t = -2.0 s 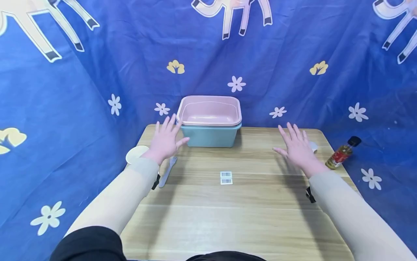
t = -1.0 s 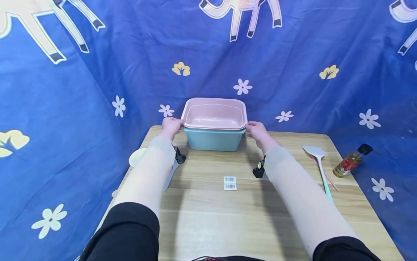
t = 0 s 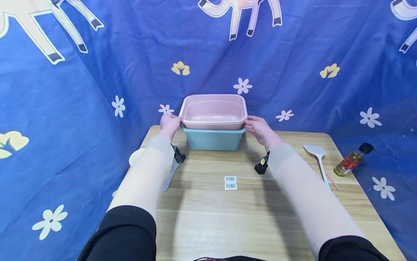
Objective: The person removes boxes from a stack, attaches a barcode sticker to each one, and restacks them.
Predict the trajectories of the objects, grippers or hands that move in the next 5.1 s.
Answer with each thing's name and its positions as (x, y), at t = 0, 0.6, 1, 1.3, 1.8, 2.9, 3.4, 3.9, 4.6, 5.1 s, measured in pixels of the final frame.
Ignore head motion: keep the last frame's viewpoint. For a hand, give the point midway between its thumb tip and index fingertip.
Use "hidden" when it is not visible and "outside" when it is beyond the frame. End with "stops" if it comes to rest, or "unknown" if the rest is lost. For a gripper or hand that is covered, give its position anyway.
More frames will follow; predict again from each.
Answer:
pink plastic box: (214, 113) (218, 98) (242, 86) (274, 87) (296, 104) (288, 138) (285, 138) stops
left hand: (170, 119) (170, 103) (193, 92) (223, 92) (248, 108) (250, 143) (247, 141) (243, 143) (213, 175) (212, 179)
right hand: (235, 119) (243, 102) (271, 89) (305, 88) (326, 110) (312, 146) (307, 145) (316, 137) (231, 176) (226, 179)

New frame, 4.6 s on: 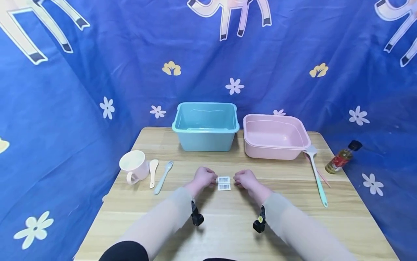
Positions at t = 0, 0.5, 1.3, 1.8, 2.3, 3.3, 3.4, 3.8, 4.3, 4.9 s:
white barcode sticker: (224, 180) (224, 180) (222, 180) (229, 177) (235, 166) (228, 166) (228, 166) (229, 169) (230, 169) (235, 165)
white barcode sticker: (224, 187) (224, 187) (223, 188) (230, 185) (235, 176) (229, 175) stops
pale blue sticker backing sheet: (224, 183) (224, 183) (223, 184) (230, 182) (235, 171) stops
left hand: (205, 176) (205, 180) (206, 182) (213, 178) (219, 174) (217, 170) stops
right hand: (224, 177) (219, 180) (219, 179) (217, 178) (222, 168) (218, 168) (217, 168) (218, 169) (219, 168) (225, 164)

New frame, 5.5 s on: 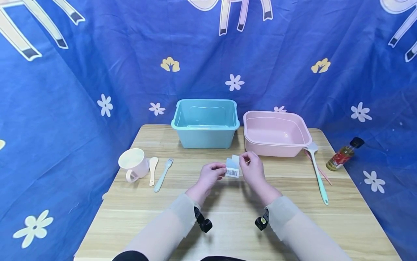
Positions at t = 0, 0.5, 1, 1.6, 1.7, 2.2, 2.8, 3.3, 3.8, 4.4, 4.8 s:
white barcode sticker: (236, 160) (239, 158) (241, 157) (243, 158) (243, 158) (241, 159) (237, 160) (234, 158) (228, 158) (214, 157) (209, 151)
white barcode sticker: (232, 173) (232, 173) (231, 172) (229, 181) (229, 182) stops
pale blue sticker backing sheet: (232, 168) (232, 168) (231, 168) (229, 178) (229, 178) stops
left hand: (216, 169) (215, 169) (215, 170) (213, 178) (213, 179) (209, 180) (223, 160) (222, 161) (212, 160) (199, 159) (195, 152)
right hand: (230, 158) (234, 157) (237, 155) (239, 156) (239, 156) (238, 157) (230, 159) (224, 164) (227, 157) (209, 160) (204, 154)

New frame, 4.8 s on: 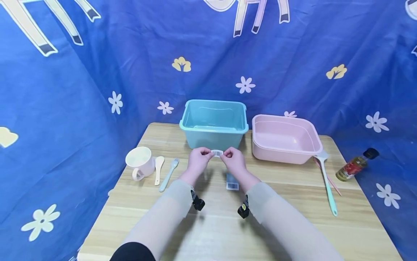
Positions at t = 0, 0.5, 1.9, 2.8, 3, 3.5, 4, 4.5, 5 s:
white barcode sticker: (217, 153) (216, 145) (214, 142) stops
left hand: (203, 154) (203, 146) (201, 142) (203, 142) stops
right hand: (211, 156) (209, 149) (208, 144) stops

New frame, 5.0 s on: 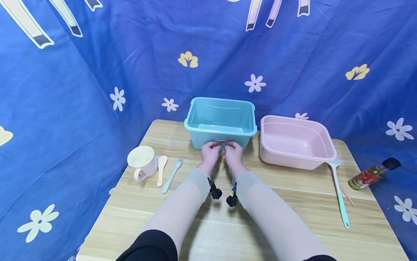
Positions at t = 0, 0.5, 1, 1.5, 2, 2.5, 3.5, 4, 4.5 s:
white barcode sticker: hidden hidden (237, 191) (237, 191) (237, 191) (237, 191) (242, 189) (251, 187) (251, 184)
pale blue sticker backing sheet: hidden hidden (237, 186) (237, 186) (237, 186) (237, 186) (242, 185) (250, 180) (250, 178)
left hand: (210, 144) (210, 145) (208, 146) (206, 150) (209, 146) (210, 164) (226, 182) (231, 183) (232, 184)
right hand: (215, 145) (214, 146) (217, 145) (220, 149) (214, 148) (232, 165) (237, 184) (243, 183) (243, 184)

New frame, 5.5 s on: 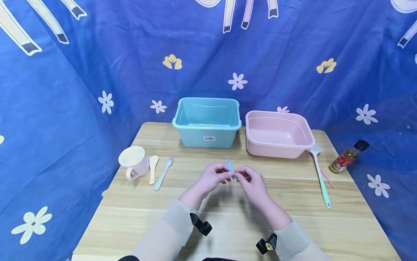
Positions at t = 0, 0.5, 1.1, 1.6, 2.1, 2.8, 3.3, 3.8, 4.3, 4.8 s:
white barcode sticker: (234, 176) (237, 174) (237, 170) (237, 170) (237, 170) (246, 171) (248, 171) (247, 171) (248, 168) (247, 164)
pale blue sticker backing sheet: (231, 169) (232, 167) (229, 163) (229, 162) (228, 161) (228, 163) (233, 181) (228, 183) hidden hidden
left hand: (222, 174) (219, 173) (214, 168) (214, 168) (212, 166) (212, 167) (217, 180) (211, 182) (235, 172) (239, 173)
right hand: (224, 174) (229, 174) (231, 173) (231, 173) (233, 173) (243, 173) (247, 174) (245, 174) (245, 171) (242, 170)

